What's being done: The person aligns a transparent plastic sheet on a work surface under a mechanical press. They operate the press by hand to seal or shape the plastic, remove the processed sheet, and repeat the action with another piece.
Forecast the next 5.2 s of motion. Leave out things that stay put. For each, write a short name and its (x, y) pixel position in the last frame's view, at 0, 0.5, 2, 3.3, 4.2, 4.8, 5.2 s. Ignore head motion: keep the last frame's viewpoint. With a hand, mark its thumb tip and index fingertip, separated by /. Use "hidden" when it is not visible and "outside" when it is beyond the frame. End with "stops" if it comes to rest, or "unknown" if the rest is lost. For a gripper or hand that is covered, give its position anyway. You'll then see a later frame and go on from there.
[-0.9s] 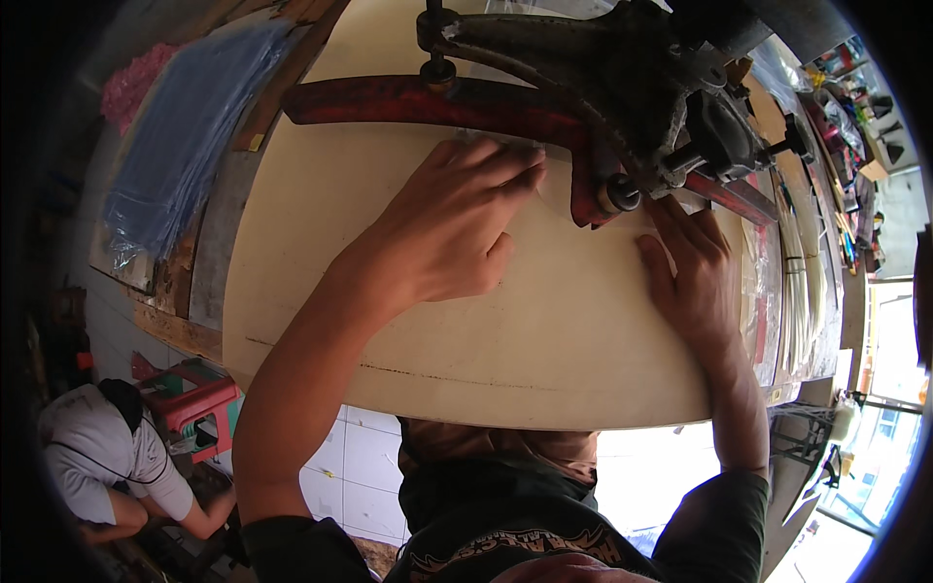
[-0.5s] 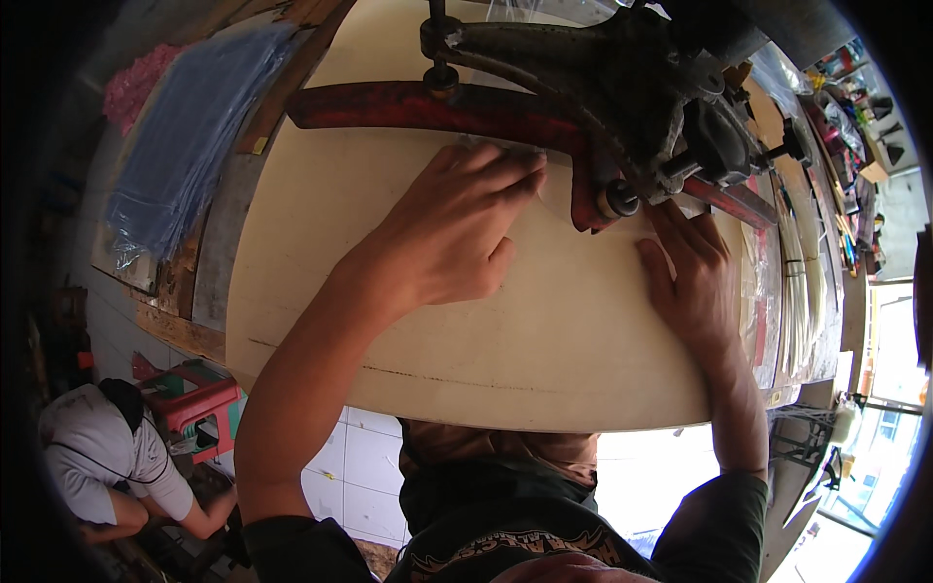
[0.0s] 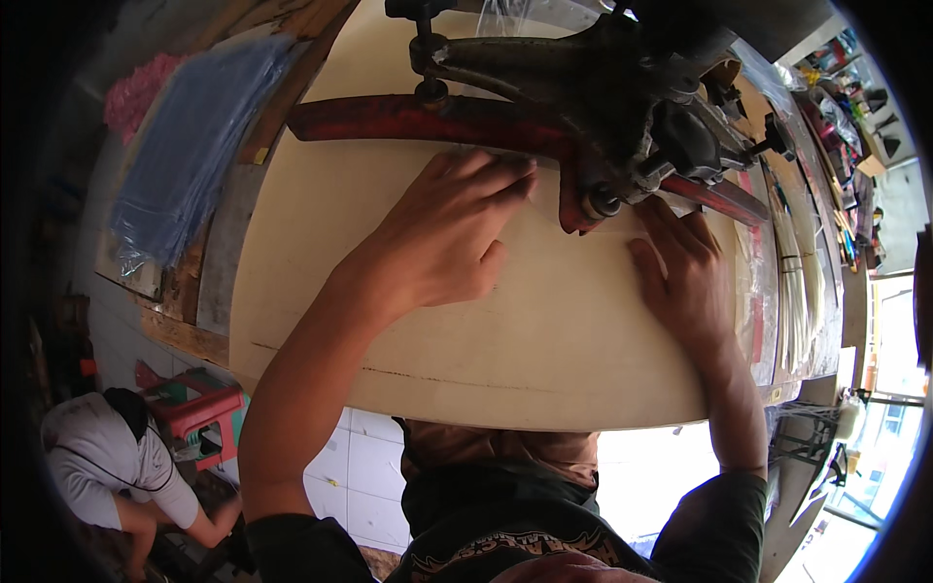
transparent plastic sheet: (551, 192) (590, 199) stops
left hand: (477, 234)/(525, 177) (493, 233)/(513, 200) (290, 286)/(301, 262) (311, 287)/(321, 269) (312, 286)/(323, 267) unknown
right hand: (640, 245)/(645, 203) (651, 247)/(656, 234) (721, 354)/(716, 361) (720, 347)/(716, 355) stops

